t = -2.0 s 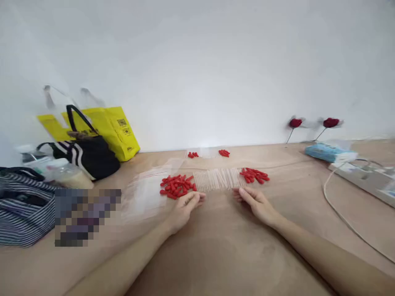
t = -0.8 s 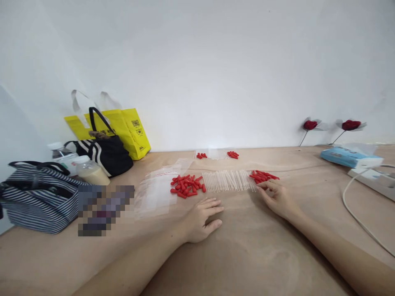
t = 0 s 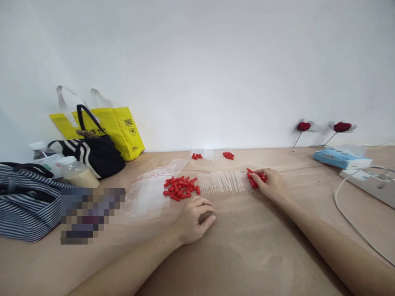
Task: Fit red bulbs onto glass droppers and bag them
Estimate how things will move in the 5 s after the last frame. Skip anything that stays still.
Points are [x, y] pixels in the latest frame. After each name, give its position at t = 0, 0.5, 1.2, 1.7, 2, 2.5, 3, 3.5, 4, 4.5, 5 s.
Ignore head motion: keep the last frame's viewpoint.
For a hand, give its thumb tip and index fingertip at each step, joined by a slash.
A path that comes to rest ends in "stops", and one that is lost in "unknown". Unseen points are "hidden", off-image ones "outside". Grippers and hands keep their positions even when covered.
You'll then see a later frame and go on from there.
red rubber bulb: [251, 173] [249, 180] [248, 181] [233, 190] [229, 198] [228, 199] [228, 202] [227, 204] [226, 203] [230, 205] [228, 208]
clear glass dropper tube: hidden hidden hidden [213, 197] [209, 200] [211, 200] [213, 201] [215, 203] [213, 202] [216, 204] [216, 207]
left hand: [214, 221]/[218, 216] [229, 181]/[227, 179] [224, 177]/[220, 177] [210, 199]/[211, 202] [206, 201]/[208, 203] [208, 202]/[213, 199] [214, 203]/[219, 200] [214, 205]/[220, 202] [215, 203]/[219, 204] [217, 204]/[219, 204] [218, 206]/[218, 210]
right hand: [254, 175]/[253, 176] [249, 184]/[249, 181] [249, 185]/[249, 182] [237, 193]/[229, 187] [227, 201]/[223, 199] [227, 202]/[223, 201] [225, 204]/[222, 204] [225, 207]/[223, 207] [223, 206]/[221, 206] [227, 209]/[225, 207] [225, 211]/[224, 210]

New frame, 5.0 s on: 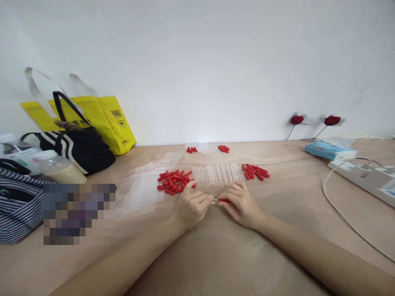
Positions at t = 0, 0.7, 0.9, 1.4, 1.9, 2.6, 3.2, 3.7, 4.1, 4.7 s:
red rubber bulb: [224, 201] [222, 200] [223, 197] [225, 184] [249, 170] [254, 183] stops
clear glass dropper tube: [212, 201] [211, 200] [212, 198] [212, 194] [258, 192] [267, 201] [266, 196] stops
red rubber bulb: hidden hidden hidden hidden hidden hidden [254, 175] [223, 194] stops
left hand: [213, 199]/[213, 203] [213, 198]/[213, 202] [213, 199]/[213, 199] [213, 195]/[214, 196] [211, 197]/[212, 196] [211, 200]/[213, 201] [211, 200]/[212, 200] [212, 170]/[205, 173] [208, 170]/[204, 172] [210, 167]/[206, 168]
right hand: [220, 204]/[219, 204] [219, 203]/[218, 202] [223, 201]/[221, 200] [216, 195]/[217, 188] [246, 178]/[249, 172] [251, 179]/[258, 184] [253, 175]/[257, 183] [230, 196]/[230, 195] [223, 200]/[220, 195] [224, 197]/[222, 196]

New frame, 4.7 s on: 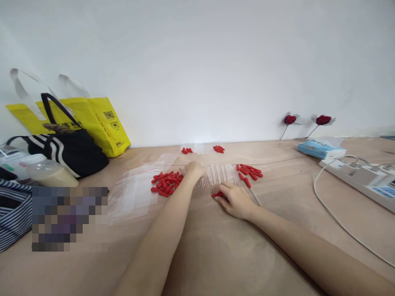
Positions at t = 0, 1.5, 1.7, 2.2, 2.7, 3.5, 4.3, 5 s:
red rubber bulb: [217, 195] [216, 198] [217, 198] [217, 199] [216, 198] [216, 198] [220, 186] [250, 178]
clear glass dropper tube: hidden [204, 198] [204, 199] [204, 199] [204, 198] [203, 197] [202, 197] [259, 198]
left hand: [204, 168]/[201, 169] [199, 196]/[205, 196] [199, 197]/[206, 198] [201, 198]/[206, 200] [201, 198]/[208, 200] [203, 196]/[209, 197] [206, 200]/[208, 189] [202, 196]/[204, 195]
right hand: [218, 197]/[216, 197] [213, 201]/[212, 201] [213, 204]/[212, 203] [214, 204]/[212, 203] [213, 202]/[211, 201] [212, 201]/[210, 200] [215, 187]/[216, 179] [247, 186]/[256, 185]

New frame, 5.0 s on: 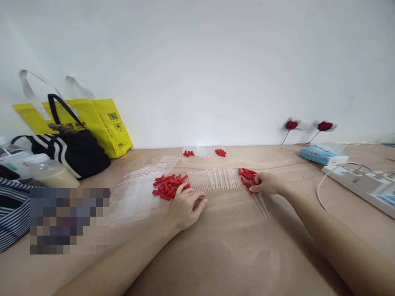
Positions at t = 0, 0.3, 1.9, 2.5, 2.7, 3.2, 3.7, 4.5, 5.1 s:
left hand: [205, 200]/[207, 199] [205, 202]/[207, 202] [212, 178]/[208, 183] [203, 201]/[207, 202] [202, 201]/[207, 202] [202, 201]/[207, 202] [204, 202]/[206, 204] [206, 202]/[207, 205] [209, 202]/[210, 201]
right hand: [250, 190]/[259, 190] [249, 190]/[259, 193] [224, 200]/[225, 200] [219, 203]/[218, 204] [219, 203]/[218, 201] [217, 205]/[212, 202] [217, 208]/[212, 206] [215, 208]/[212, 205] [217, 204]/[214, 199]

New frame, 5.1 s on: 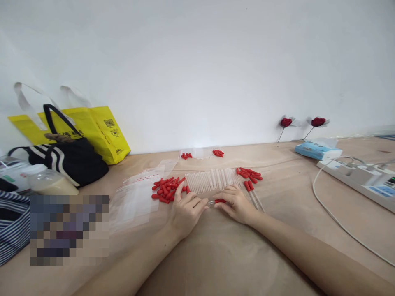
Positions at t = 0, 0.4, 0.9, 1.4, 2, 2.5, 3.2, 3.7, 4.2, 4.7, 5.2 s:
red rubber bulb: [220, 201] [218, 203] [217, 203] [218, 202] [218, 200] [233, 167] [254, 184] stops
clear glass dropper tube: [208, 203] [207, 204] [208, 204] [207, 203] [206, 203] [232, 186] [263, 203] stops
red rubber bulb: hidden hidden hidden hidden hidden hidden hidden [241, 171] [239, 170] [236, 169] [233, 170]
left hand: [207, 203]/[209, 202] [206, 202]/[205, 205] [205, 203]/[205, 206] [206, 203]/[205, 206] [206, 203]/[207, 206] [205, 203]/[208, 199] [205, 204]/[205, 207] [204, 205]/[204, 208] [209, 179]/[207, 181] [213, 174]/[208, 173] [214, 173]/[208, 172]
right hand: [216, 205]/[213, 200] [216, 205]/[215, 205] [213, 205]/[213, 206] [214, 205]/[212, 200] [212, 203]/[212, 200] [230, 175]/[228, 169] [253, 192]/[260, 189] [241, 174]/[239, 171] [238, 170]/[239, 168] [234, 168]/[237, 172] [230, 169]/[233, 173]

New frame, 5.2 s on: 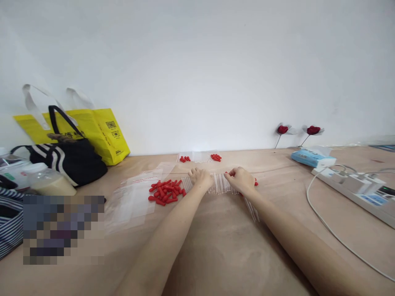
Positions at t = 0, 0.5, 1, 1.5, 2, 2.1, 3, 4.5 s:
red rubber bulb: [230, 174] [234, 189] [219, 197] [214, 206] [214, 210] [214, 210] [214, 207] [248, 183]
clear glass dropper tube: hidden hidden [201, 205] [201, 207] [202, 210] [202, 209] [201, 209] [257, 205]
left hand: [211, 177]/[206, 176] [218, 178]/[213, 178] [197, 203]/[199, 206] [195, 207]/[201, 207] [194, 208]/[202, 209] [194, 209]/[203, 210] [199, 210]/[203, 208] [202, 214]/[205, 214]
right hand: [227, 173]/[229, 178] [231, 186]/[234, 190] [217, 200]/[215, 199] [211, 210]/[209, 208] [210, 214]/[209, 213] [209, 215]/[209, 215] [211, 212]/[208, 208] [241, 191]/[246, 182]

